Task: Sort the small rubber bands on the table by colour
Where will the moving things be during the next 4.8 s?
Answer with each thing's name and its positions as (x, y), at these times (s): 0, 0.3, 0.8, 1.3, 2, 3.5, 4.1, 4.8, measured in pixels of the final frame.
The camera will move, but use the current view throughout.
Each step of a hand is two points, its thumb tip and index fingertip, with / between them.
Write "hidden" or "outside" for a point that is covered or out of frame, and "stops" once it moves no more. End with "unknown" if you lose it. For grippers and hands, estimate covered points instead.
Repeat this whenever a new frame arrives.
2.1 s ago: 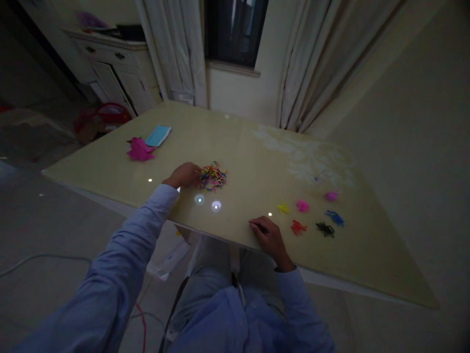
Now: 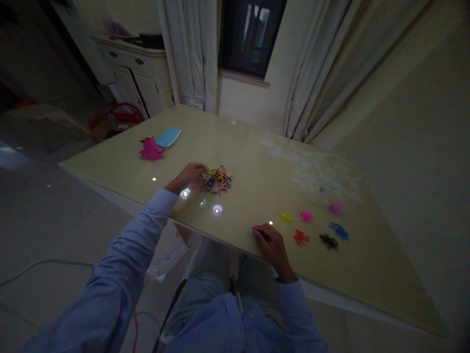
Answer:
yellow rubber bands: hidden (225, 183) (270, 203) (283, 210) (284, 214) hidden hidden hidden
left hand: (210, 171)/(208, 173) (227, 183)/(223, 186) (273, 202)/(266, 207) (283, 205)/(281, 208) (283, 210)/(285, 209) (228, 218)/(233, 220) stops
right hand: (255, 231)/(252, 231) (255, 231)/(252, 231) (255, 231)/(252, 231) (256, 236)/(251, 235) (258, 237)/(254, 236) (230, 194)/(229, 195) (222, 193)/(222, 194) (229, 196)/(227, 194)

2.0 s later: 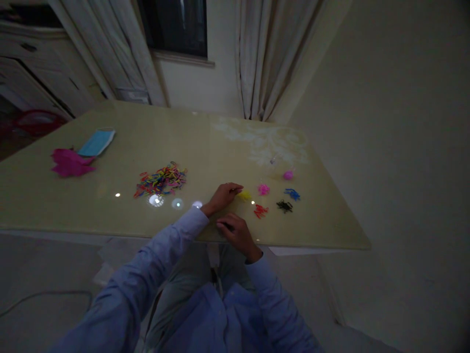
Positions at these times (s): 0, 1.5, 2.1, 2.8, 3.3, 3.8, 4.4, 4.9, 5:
left hand: (241, 190)/(244, 189) (186, 214)/(192, 215) stops
right hand: (217, 224)/(215, 224) (187, 189)/(187, 191) (178, 191)/(178, 192) (187, 192)/(185, 190) (176, 193)/(175, 193) (175, 195)/(173, 197) (178, 191)/(176, 192) (176, 184)/(184, 187) (176, 186)/(184, 188)

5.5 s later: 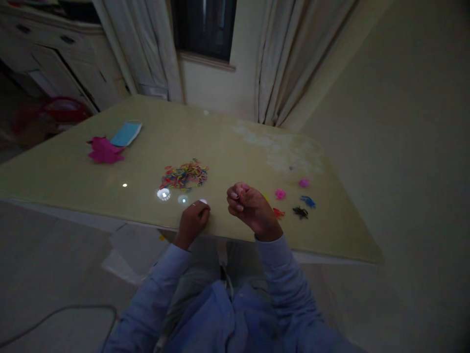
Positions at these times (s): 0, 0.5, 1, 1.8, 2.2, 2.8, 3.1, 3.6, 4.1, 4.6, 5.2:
pink rubber band: (239, 189) (284, 191) (282, 191) hidden hidden hidden hidden hidden hidden hidden hidden
red rubber bands: hidden hidden hidden hidden hidden hidden hidden hidden hidden (154, 173) (172, 183)
left hand: (206, 209)/(209, 212) (206, 208)/(207, 210) (206, 208)/(207, 210) (202, 206)/(207, 206) (162, 181)/(163, 176) (162, 186)/(162, 186) (162, 184)/(163, 183) (163, 183)/(169, 182) (163, 180)/(166, 180) (156, 173)/(156, 177) (176, 182)/(176, 186)
right hand: (240, 195)/(241, 197) (287, 191)/(287, 194) (284, 191)/(280, 193) (241, 217)/(238, 219) stops

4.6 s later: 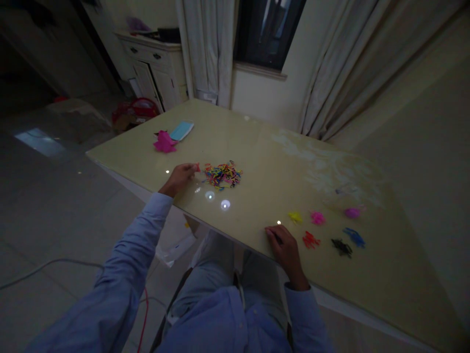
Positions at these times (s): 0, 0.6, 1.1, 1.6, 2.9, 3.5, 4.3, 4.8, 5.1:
red rubber bands: (197, 168) (212, 180) (263, 211) (291, 226) (310, 240) hidden hidden hidden hidden
left hand: (199, 168)/(198, 171) (216, 180)/(214, 183) (265, 212)/(262, 215) (296, 226)/(293, 230) (305, 240)/(310, 242) (259, 220)/(261, 220) (250, 213)/(253, 214) stops
right hand: (269, 231)/(265, 232) (269, 231)/(265, 232) (270, 231)/(265, 232) (270, 232)/(265, 234) (283, 266)/(276, 260) (285, 252)/(280, 250) (241, 183)/(239, 180) stops

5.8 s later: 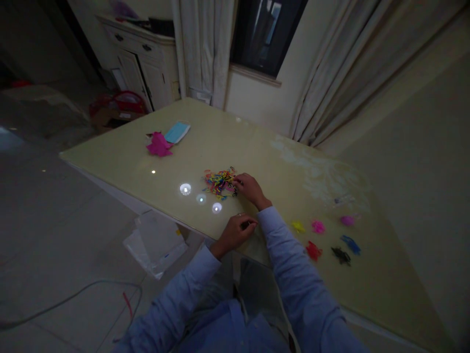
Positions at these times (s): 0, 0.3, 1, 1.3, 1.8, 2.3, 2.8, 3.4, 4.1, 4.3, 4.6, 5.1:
right hand: (233, 183)/(231, 182) (222, 182)/(217, 178) (222, 180)/(220, 182) (224, 181)/(222, 183) (232, 184)/(230, 184) stops

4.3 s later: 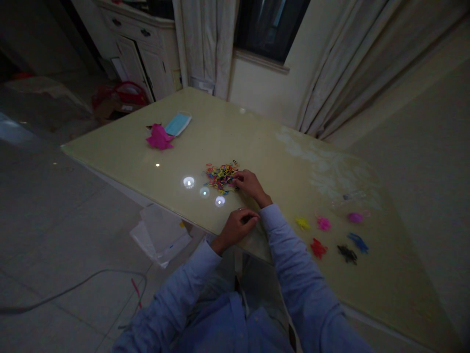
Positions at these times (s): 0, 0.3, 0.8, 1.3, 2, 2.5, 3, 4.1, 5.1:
blue rubber bands: hidden hidden hidden (256, 183) (359, 237) (364, 246) (357, 243) hidden hidden
left hand: (257, 219)/(259, 219) (257, 218)/(259, 219) (257, 218)/(259, 219) (256, 219)/(257, 220) (255, 216)/(251, 215) (253, 216)/(248, 212) (253, 216)/(249, 213) (250, 210)/(249, 210) (209, 167)/(208, 167)
right hand: (234, 180)/(232, 179) (232, 180)/(230, 178) (233, 177)/(233, 177) (259, 184)/(258, 184) (364, 236)/(350, 237) (372, 249)/(366, 247) (365, 247)/(357, 240) (274, 229)/(270, 229) (273, 230)/(269, 229)

